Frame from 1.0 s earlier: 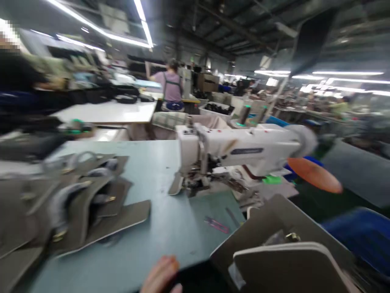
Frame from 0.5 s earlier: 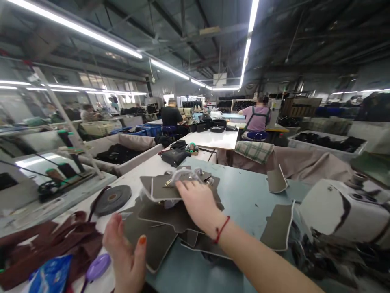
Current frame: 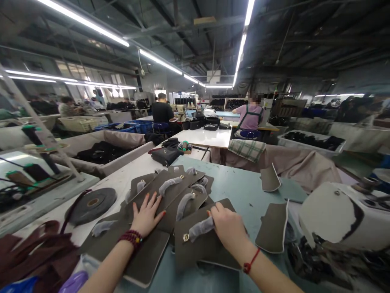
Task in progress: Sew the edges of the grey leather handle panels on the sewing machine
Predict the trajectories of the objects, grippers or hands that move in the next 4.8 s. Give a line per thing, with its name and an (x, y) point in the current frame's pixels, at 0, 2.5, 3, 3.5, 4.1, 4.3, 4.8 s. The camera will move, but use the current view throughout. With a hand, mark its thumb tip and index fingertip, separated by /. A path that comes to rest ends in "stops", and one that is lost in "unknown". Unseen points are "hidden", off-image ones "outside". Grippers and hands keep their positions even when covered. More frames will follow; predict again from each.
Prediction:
grey leather panel with wrapped handle: (204, 232) outside outside outside outside outside outside
stack of grey leather handle panels: (168, 199) (200, 218) stops
left hand: (162, 210)/(161, 197) outside outside outside outside outside outside
right hand: (213, 211)/(213, 216) outside outside outside outside outside outside

